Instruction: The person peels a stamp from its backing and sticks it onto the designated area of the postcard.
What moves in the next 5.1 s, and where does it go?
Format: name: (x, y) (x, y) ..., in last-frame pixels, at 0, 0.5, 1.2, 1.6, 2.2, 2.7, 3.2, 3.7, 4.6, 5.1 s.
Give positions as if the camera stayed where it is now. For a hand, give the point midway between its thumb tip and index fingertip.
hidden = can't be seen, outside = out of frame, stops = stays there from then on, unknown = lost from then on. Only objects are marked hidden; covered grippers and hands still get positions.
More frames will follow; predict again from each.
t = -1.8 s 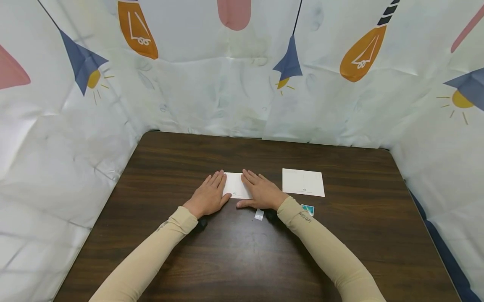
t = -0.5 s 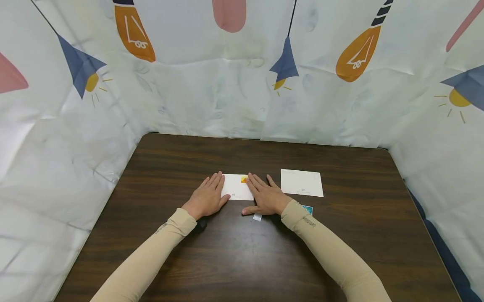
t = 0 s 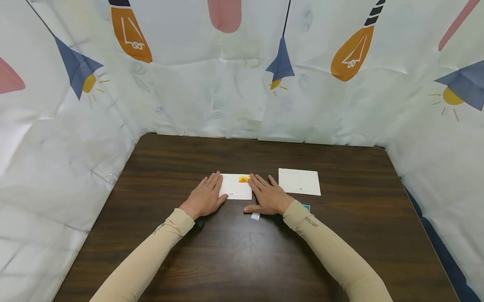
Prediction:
left hand: (216, 187) (216, 187) (216, 187) (216, 188) (215, 187) (221, 182) (235, 178) (247, 177) (271, 180) (278, 178)
right hand: (238, 196) (244, 189) (262, 178) (276, 179) (288, 181) (297, 187) (301, 197) (304, 207) (299, 212) (299, 214)

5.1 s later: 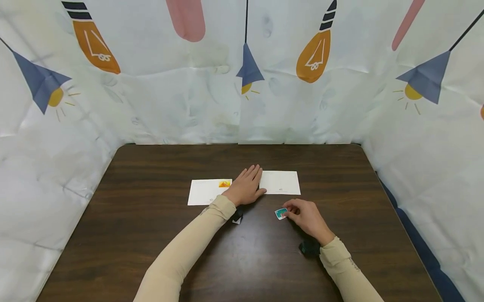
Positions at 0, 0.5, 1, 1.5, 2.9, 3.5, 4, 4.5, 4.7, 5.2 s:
teal postage stamp: (281, 213) (282, 215) (282, 213) (282, 212) (286, 196) (285, 194) (287, 194) (287, 196) stops
right hand: (277, 214) (277, 214) (279, 212) (279, 212) (284, 196) (282, 193) (282, 193) (284, 193) (286, 192) (278, 203)

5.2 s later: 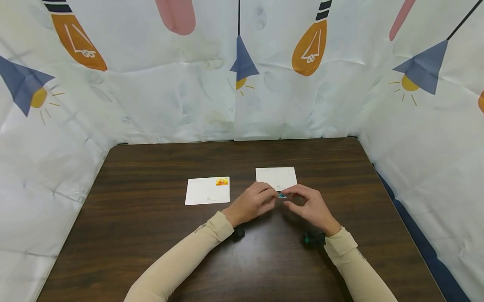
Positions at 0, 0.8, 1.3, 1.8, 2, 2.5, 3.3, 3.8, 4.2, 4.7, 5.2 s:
right hand: (277, 201) (280, 197) (282, 194) (282, 194) (282, 192) (277, 198) (270, 205) (271, 204) (271, 205) (272, 204) (276, 200)

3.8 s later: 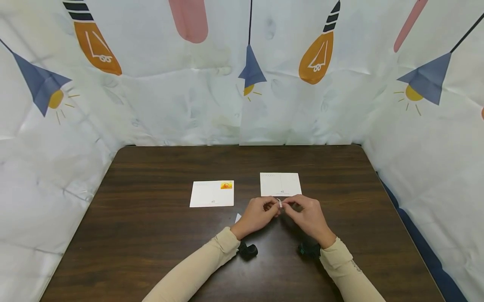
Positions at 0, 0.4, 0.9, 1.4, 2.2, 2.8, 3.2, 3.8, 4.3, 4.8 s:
white stamp backing paper: (281, 204) (281, 203) (281, 204) (284, 203) (290, 200) (295, 199) (295, 200) (292, 207) (292, 212) (290, 215)
right hand: (276, 207) (276, 208) (276, 207) (281, 204) (289, 200) (294, 198) (293, 201) (291, 208) stops

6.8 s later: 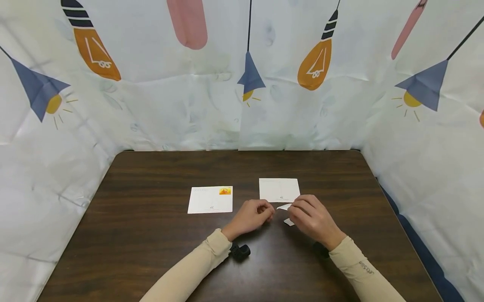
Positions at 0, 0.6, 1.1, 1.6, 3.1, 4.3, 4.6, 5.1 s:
teal postage stamp: (284, 207) (288, 197) (292, 188) (294, 182) stops
left hand: (267, 214) (265, 201) (264, 190) (266, 189) (265, 192) stops
right hand: (283, 212) (291, 201) (295, 191) (296, 184) (295, 181) (291, 181) stops

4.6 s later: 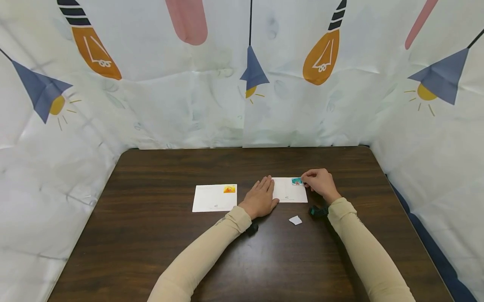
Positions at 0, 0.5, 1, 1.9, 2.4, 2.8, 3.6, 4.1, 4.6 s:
right hand: (296, 179) (297, 180) (297, 180) (290, 182) (283, 194) (283, 197) (289, 198) (289, 197) unknown

